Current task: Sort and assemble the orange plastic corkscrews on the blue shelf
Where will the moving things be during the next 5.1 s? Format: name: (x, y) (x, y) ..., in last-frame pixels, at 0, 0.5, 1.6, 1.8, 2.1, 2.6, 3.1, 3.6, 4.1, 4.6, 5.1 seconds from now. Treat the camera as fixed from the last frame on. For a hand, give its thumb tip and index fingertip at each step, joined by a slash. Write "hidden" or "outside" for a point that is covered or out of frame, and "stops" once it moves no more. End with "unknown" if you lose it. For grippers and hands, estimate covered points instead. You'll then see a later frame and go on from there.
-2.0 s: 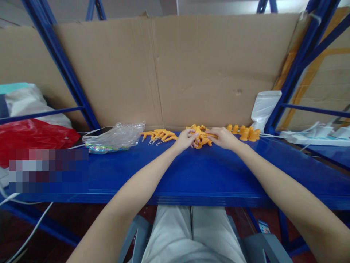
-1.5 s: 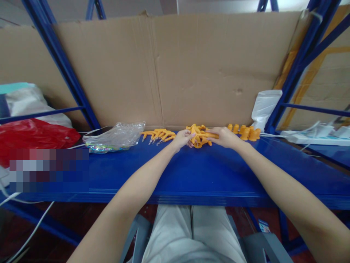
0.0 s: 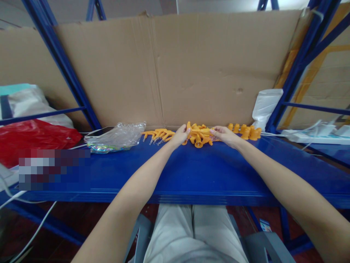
orange T-handle corkscrew: (190, 130) (190, 129) (191, 127) (191, 128) (191, 130) (198, 129) (196, 128) (196, 127) (203, 130) stops
orange plastic corkscrew sleeve: (205, 131) (204, 130) (203, 131) (202, 132) (203, 133) (210, 138) (208, 136) (208, 134) (214, 138) (211, 138) (210, 136)
left hand: (190, 129)/(189, 131) (189, 126)/(189, 130) (192, 125)/(191, 128) (190, 127)/(191, 129) (189, 128)/(190, 130) (199, 128)/(197, 130) (195, 126)/(195, 129) (198, 124)/(195, 128) (204, 130)/(203, 131) (203, 130)/(201, 133) (201, 128)/(200, 132)
right hand: (207, 130)/(210, 133) (206, 128)/(209, 133) (203, 129)/(210, 135) (202, 130)/(211, 136) (202, 130)/(211, 137) (205, 145)/(211, 145) (205, 142)/(211, 144) (206, 141)/(211, 143) (205, 148)/(213, 150) (206, 145)/(213, 148) (208, 141)/(210, 146)

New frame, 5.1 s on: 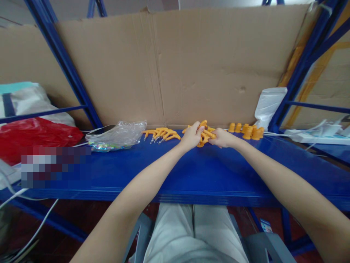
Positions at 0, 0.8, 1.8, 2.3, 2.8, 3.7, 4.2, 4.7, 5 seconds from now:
orange T-handle corkscrew: (202, 128) (197, 131) (182, 128) (180, 127) (180, 127) (181, 128) (181, 127) (179, 127) (173, 124)
orange plastic corkscrew sleeve: (211, 135) (210, 134) (209, 133) (212, 134) (231, 124) (240, 135) stops
left hand: (203, 127)/(201, 131) (195, 128)/(197, 132) (181, 123)/(183, 127) (179, 122)/(180, 126) (179, 122)/(181, 127) (180, 122)/(182, 127) (180, 122)/(183, 127) (181, 124)/(182, 126) (173, 121)/(173, 123)
right hand: (210, 140)/(211, 145) (209, 136)/(209, 133) (212, 136)/(207, 131) (214, 138)/(211, 133) (229, 127)/(232, 124) (238, 134)/(241, 138) unknown

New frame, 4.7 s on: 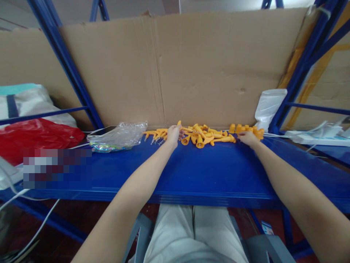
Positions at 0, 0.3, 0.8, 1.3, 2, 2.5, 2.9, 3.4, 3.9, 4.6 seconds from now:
orange T-handle corkscrew: (180, 128) (174, 124) (170, 132) (176, 132) (177, 134) (177, 134) (172, 134) (172, 134) (172, 134) hidden
orange plastic corkscrew sleeve: (241, 135) (241, 135) (240, 135) (240, 135) (240, 134) (240, 135) (243, 135) (248, 135) stops
left hand: (181, 124)/(182, 127) (174, 122)/(174, 124) (174, 133)/(176, 128) (175, 135)/(174, 129) (179, 137)/(179, 137) (178, 134)/(179, 135) (191, 137)/(188, 143) (187, 143)/(194, 140) (191, 140)/(197, 137) (189, 132)/(190, 133)
right hand: (237, 136)/(234, 135) (236, 137)/(233, 137) (236, 137)/(232, 137) (235, 138)/(232, 139) (235, 139)/(231, 138) (236, 139)/(232, 140) (235, 135)/(232, 136) (205, 140)/(197, 135) (195, 147)/(195, 136) (208, 136)/(203, 131)

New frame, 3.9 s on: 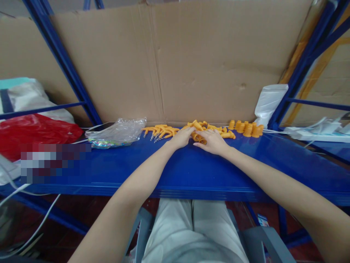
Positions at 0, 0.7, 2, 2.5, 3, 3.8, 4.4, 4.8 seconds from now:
orange plastic corkscrew sleeve: hidden (205, 130) (206, 125) (205, 126) (209, 124) (225, 119) (250, 131) (249, 132)
left hand: (190, 136)/(196, 134) (188, 128)/(189, 129) (189, 124)/(189, 126) (188, 124)/(188, 126) (187, 123)/(187, 126) (183, 122)/(184, 126) stops
right hand: (194, 143)/(194, 133) (208, 132)/(203, 127) (209, 125)/(208, 123) (210, 124)/(208, 124) (213, 127)/(209, 122) (223, 121)/(223, 116) (245, 135)/(249, 137) (244, 136)/(250, 138)

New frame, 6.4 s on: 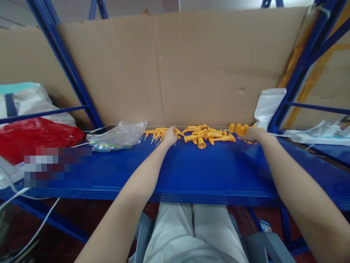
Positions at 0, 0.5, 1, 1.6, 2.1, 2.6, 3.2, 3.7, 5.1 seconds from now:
orange corkscrew with sleeve: (194, 137) (194, 137) (194, 137) (194, 137) (195, 137) (210, 128) (206, 134) (202, 128) (208, 130)
right hand: (238, 138)/(244, 140) (236, 138)/(242, 140) (236, 138)/(242, 142) (236, 139)/(243, 142) (227, 134)/(233, 140) (204, 128)/(206, 134) (208, 137)/(209, 141) (213, 126)/(213, 129) (212, 123)/(216, 131)

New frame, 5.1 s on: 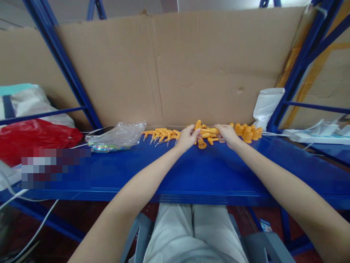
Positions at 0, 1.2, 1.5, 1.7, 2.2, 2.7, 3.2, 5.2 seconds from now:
right hand: (211, 123)/(215, 131) (212, 134)/(214, 134) (212, 134)/(213, 134) (211, 135)/(213, 134) (211, 135)/(212, 134) (209, 137)/(210, 141) (212, 134)/(214, 133) (207, 143)/(210, 144)

